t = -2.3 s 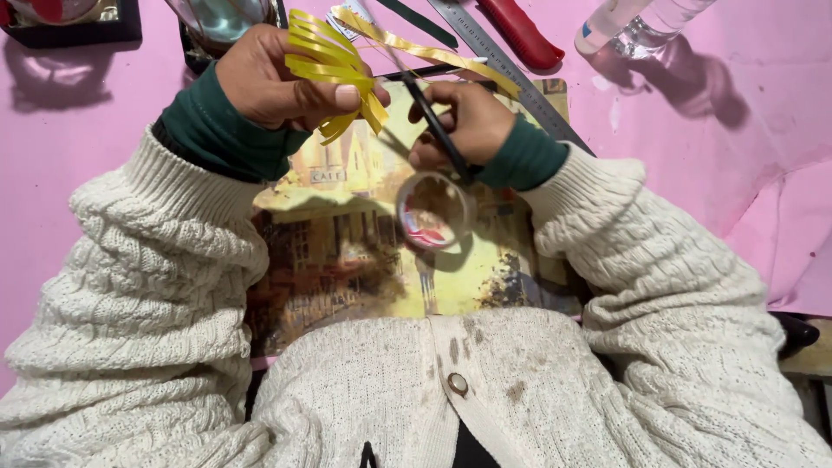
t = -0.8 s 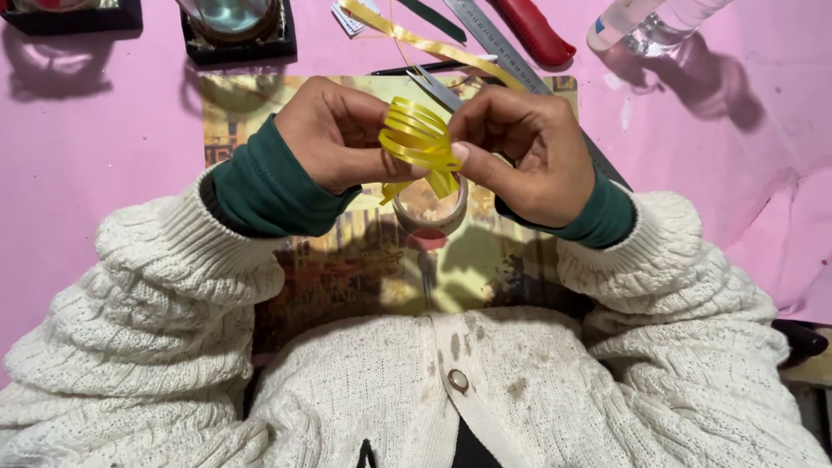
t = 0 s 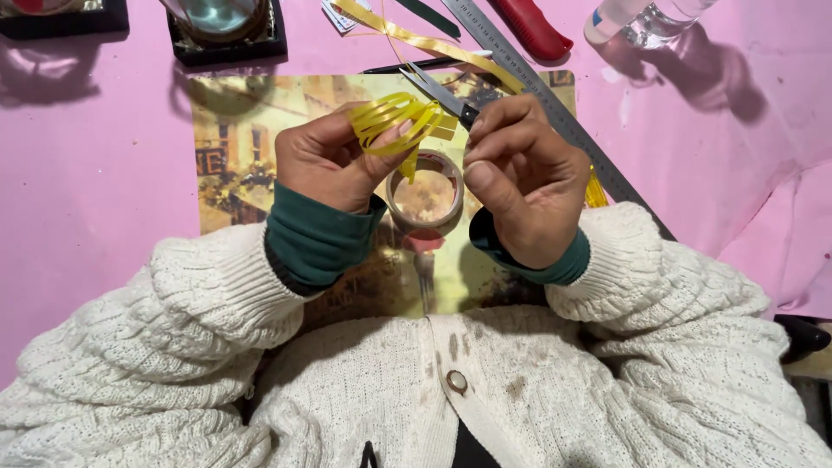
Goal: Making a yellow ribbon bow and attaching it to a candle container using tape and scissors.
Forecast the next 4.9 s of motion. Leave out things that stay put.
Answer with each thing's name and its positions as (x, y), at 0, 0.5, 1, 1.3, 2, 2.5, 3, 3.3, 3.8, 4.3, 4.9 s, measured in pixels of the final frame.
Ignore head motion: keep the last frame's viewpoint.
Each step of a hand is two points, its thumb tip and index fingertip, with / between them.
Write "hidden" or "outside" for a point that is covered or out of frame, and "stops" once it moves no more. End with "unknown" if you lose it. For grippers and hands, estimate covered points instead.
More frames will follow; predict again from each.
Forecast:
yellow ribbon bow: (397, 127) (408, 133) (421, 146) (426, 145) (411, 140) (435, 134) (447, 118) (446, 117) (441, 117) (439, 125) (439, 118)
left hand: (405, 142)/(401, 113) (412, 148)/(408, 120) (421, 161)/(417, 135) (423, 164)/(421, 136) (416, 158)/(414, 130) (431, 156)/(426, 135) (405, 142)/(417, 134) (434, 157)/(429, 130) (427, 148)/(422, 136) (428, 157)/(421, 146) (430, 157)/(424, 153)
right hand: (471, 176)/(477, 167) (465, 159)/(504, 116) (451, 154)/(505, 94) (454, 152)/(504, 91) (448, 150)/(497, 85) (450, 145)/(498, 72) (459, 140)/(501, 74) stops

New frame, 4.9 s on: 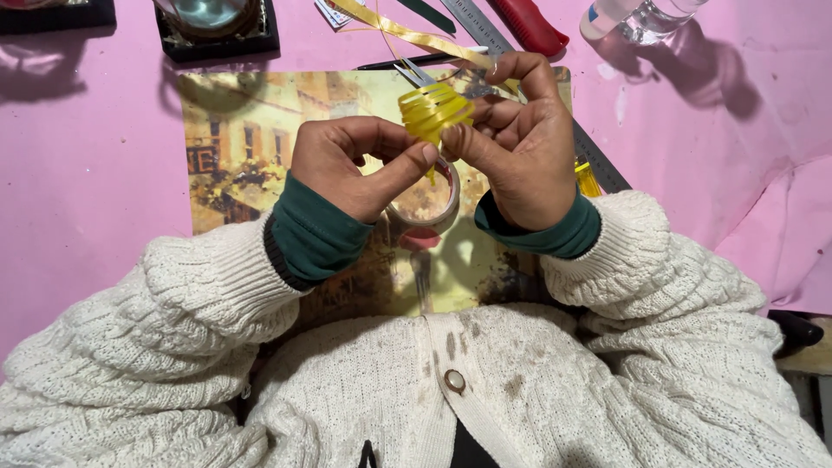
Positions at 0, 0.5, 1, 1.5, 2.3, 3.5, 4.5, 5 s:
yellow ribbon bow: (434, 117) (421, 134) (399, 114) (409, 125) (404, 119) (406, 128) (416, 135) (420, 126)
left hand: (426, 156)/(419, 152) (418, 153)/(415, 139) (408, 138)/(401, 110) (417, 153)/(413, 126) (415, 148)/(416, 120) (414, 149)/(412, 124) (422, 159)/(418, 138) (425, 155)/(420, 138)
right hand: (452, 138)/(494, 78) (443, 146)/(483, 82) (472, 131)/(548, 86) (443, 145)/(506, 73) (455, 137)/(500, 54) (450, 140)/(485, 64) (447, 143)/(479, 63) (445, 145)/(486, 58)

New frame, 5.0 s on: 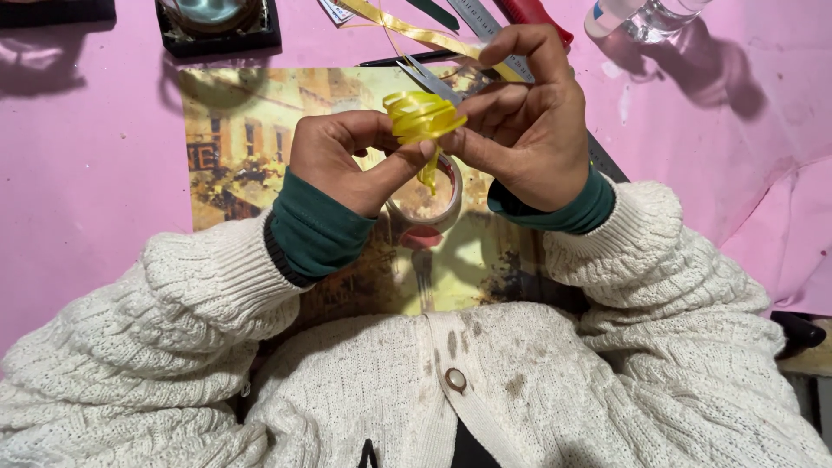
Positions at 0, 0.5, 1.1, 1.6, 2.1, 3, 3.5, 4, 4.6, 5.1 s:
left hand: (427, 153)/(422, 136) (420, 146)/(418, 122) (422, 146)/(414, 120) (419, 139)/(412, 122) (423, 144)/(416, 131) (419, 138)/(411, 127) (417, 139)/(410, 129) (424, 147)/(418, 131) (432, 153)/(426, 135) (429, 149)/(431, 122)
right hand: (448, 143)/(490, 56) (448, 137)/(470, 59) (442, 136)/(477, 47) (435, 142)/(480, 56) (446, 137)/(482, 54) (445, 136)/(452, 126) (449, 136)/(459, 131) (441, 137)/(450, 128) (448, 137)/(453, 132) (457, 123)/(445, 116)

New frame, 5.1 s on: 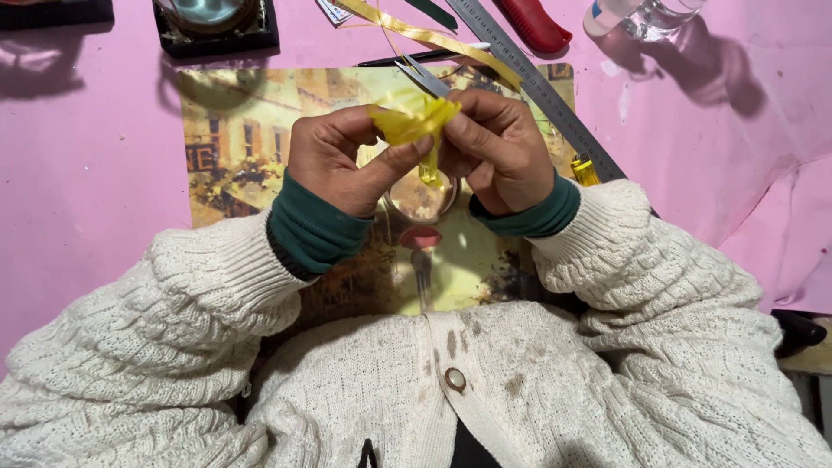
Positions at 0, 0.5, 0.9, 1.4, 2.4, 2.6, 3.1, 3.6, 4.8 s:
yellow ribbon bow: (415, 124) (415, 128) (416, 142) (423, 137) (404, 124) (407, 127) (416, 134) (401, 122) (422, 103)
left hand: (426, 151)/(428, 124) (420, 149)/(417, 120) (427, 156)/(421, 132) (426, 155)/(425, 123) (418, 135)/(409, 113) (418, 138)/(409, 116) (425, 151)/(419, 128) (414, 141)/(403, 112) (413, 134)/(408, 126)
right hand: (454, 124)/(441, 118) (450, 145)/(460, 122) (444, 156)/(447, 131) (443, 142)/(443, 140) (437, 137)/(441, 132) (434, 140)/(435, 133) (432, 144)/(438, 146) (448, 115)/(439, 111) (437, 131)/(439, 130)

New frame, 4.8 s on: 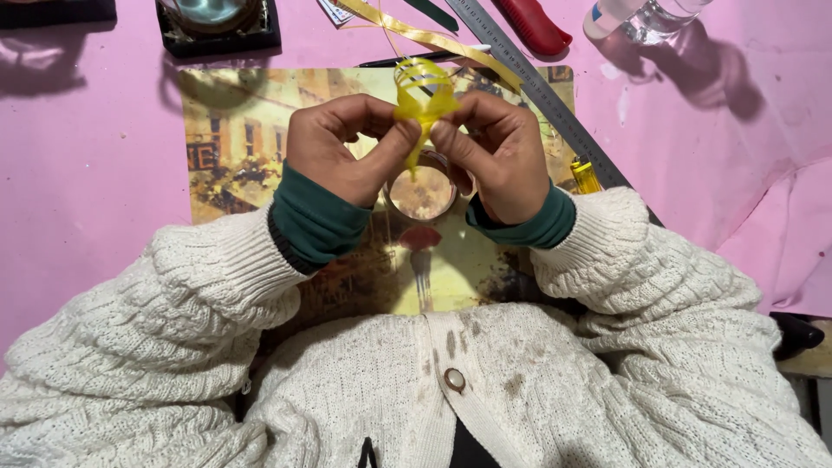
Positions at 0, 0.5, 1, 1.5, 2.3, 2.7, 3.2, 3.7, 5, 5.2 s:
yellow ribbon bow: (424, 104) (465, 80) (444, 117) (438, 134) (443, 164) (446, 177) (442, 184) (434, 166) (421, 168) (420, 174)
black-handled scissors: (422, 75) (422, 75) (422, 75) (454, 101) (453, 94) (453, 94) (453, 94) (459, 100) (628, 45) (636, 26)
left hand: (414, 135)/(410, 127) (449, 167)/(425, 124) (413, 129)/(412, 111) (412, 130)/(410, 101) (441, 163)/(438, 159) (439, 163)/(441, 161) (436, 164)/(438, 162) (422, 151)/(426, 142) (414, 148)/(418, 141) (415, 155)/(422, 144)
right hand: (438, 131)/(440, 130) (458, 112)/(450, 102) (428, 143)/(422, 129) (459, 119)/(455, 98) (441, 142)/(442, 112) (448, 126)/(451, 116) (448, 131)/(449, 123) (469, 120)/(461, 82) (590, 39)/outside (561, 51)/(592, 37)

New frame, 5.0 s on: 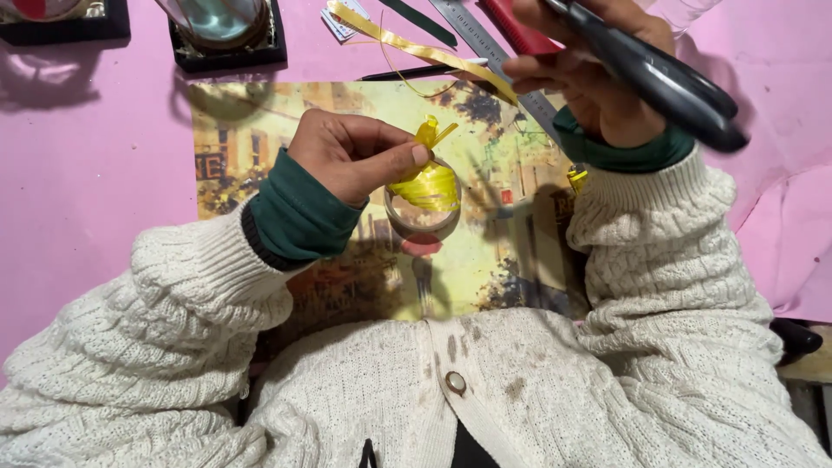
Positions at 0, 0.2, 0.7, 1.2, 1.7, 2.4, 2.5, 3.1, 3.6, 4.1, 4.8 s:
yellow ribbon bow: (426, 175) (425, 182) (411, 156) (419, 165) (427, 190) (432, 185) (431, 185) (442, 190) (442, 191) (441, 175) (436, 182)
black-handled scissors: (624, 58) (630, 40) (614, 62) (560, 98) (573, 117) (561, 77) (546, 112) (547, 118) (538, 118) (524, 110) (551, 116)
left hand: (420, 157)/(424, 150) (421, 163)/(427, 153) (400, 136)/(404, 127) (405, 145)/(412, 135) (424, 171)/(429, 151) (424, 165)/(427, 146) (424, 162)/(427, 143) (437, 172)/(441, 159) (438, 173)/(442, 159) (429, 156)/(434, 149) (420, 160)/(424, 150)
right hand: (589, 53)/outside (561, 64)/(590, 51) (565, 93)/(574, 87) (544, 131)/(510, 54) (496, 135)/(515, 91) (540, 64)/(559, 21) (504, 93)/(517, 80) (451, 162)/(504, 145) (453, 157)/(552, 44) (459, 173)/(503, 71) (464, 143)/(593, 6)

